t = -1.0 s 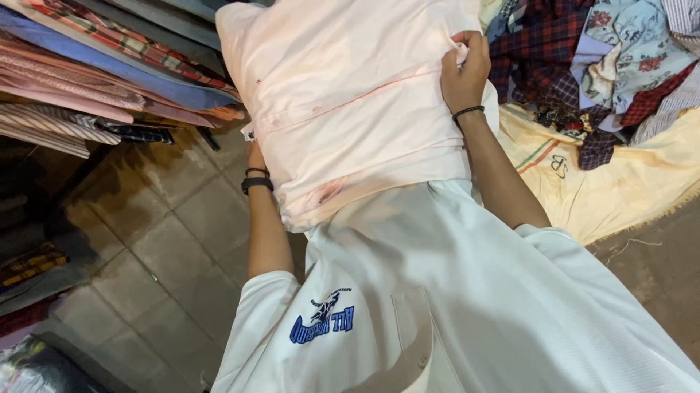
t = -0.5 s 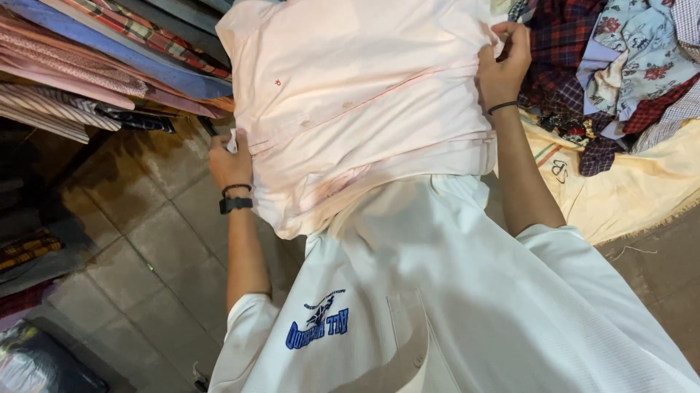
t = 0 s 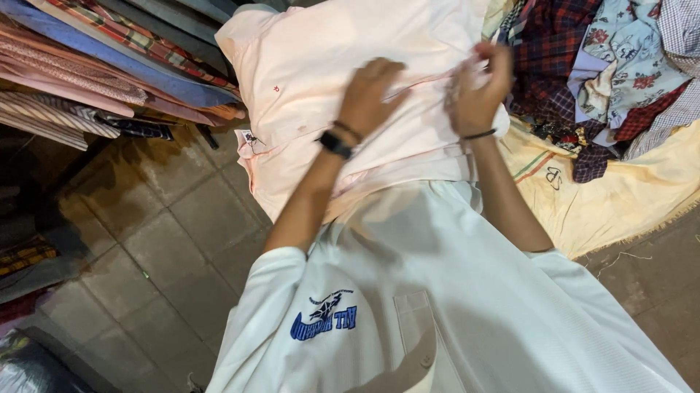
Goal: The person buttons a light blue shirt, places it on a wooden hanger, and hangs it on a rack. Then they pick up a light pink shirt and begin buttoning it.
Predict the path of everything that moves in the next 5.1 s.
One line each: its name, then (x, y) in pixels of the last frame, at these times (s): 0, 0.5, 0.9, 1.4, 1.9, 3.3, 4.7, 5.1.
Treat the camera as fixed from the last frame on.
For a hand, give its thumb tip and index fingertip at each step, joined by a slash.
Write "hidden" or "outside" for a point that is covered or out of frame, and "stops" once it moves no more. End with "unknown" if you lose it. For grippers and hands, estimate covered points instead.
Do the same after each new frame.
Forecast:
left hand: (404, 90)/(401, 70) (423, 90)/(424, 90) (426, 82)/(422, 93) (431, 80)/(427, 90) (430, 85)/(426, 96) (431, 83)/(425, 88) (388, 111)/(382, 101) (392, 114)/(389, 106)
right hand: (470, 67)/(478, 50) (435, 95)/(437, 98) (436, 95)/(440, 90) (435, 90)/(438, 91) (435, 93)/(437, 93) (430, 93)/(433, 94) (422, 77)/(424, 60) (416, 85)/(413, 70)

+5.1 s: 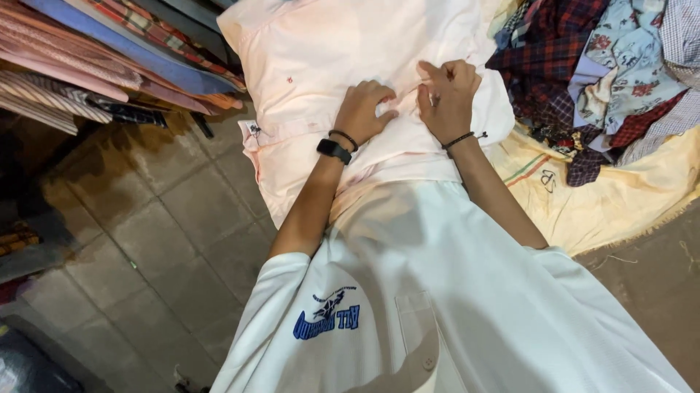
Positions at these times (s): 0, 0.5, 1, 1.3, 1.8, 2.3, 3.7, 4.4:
light pink button-up shirt: (372, 96) (366, 97) (362, 98) (364, 98) (365, 99) (364, 97) (380, 100) (367, 110)
left hand: (396, 109)/(394, 100) (391, 102)/(390, 98) (392, 99)/(380, 106) (395, 103)/(388, 104) (391, 97)/(386, 102) (391, 99)/(382, 102) (351, 123)/(346, 111) (298, 118)/(281, 100)
right hand: (423, 80)/(421, 65) (440, 93)/(433, 80) (439, 91)/(430, 77) (438, 90)/(429, 78) (438, 94)/(430, 78) (438, 93)/(430, 77) (344, 88)/(338, 75) (339, 63)/(338, 69)

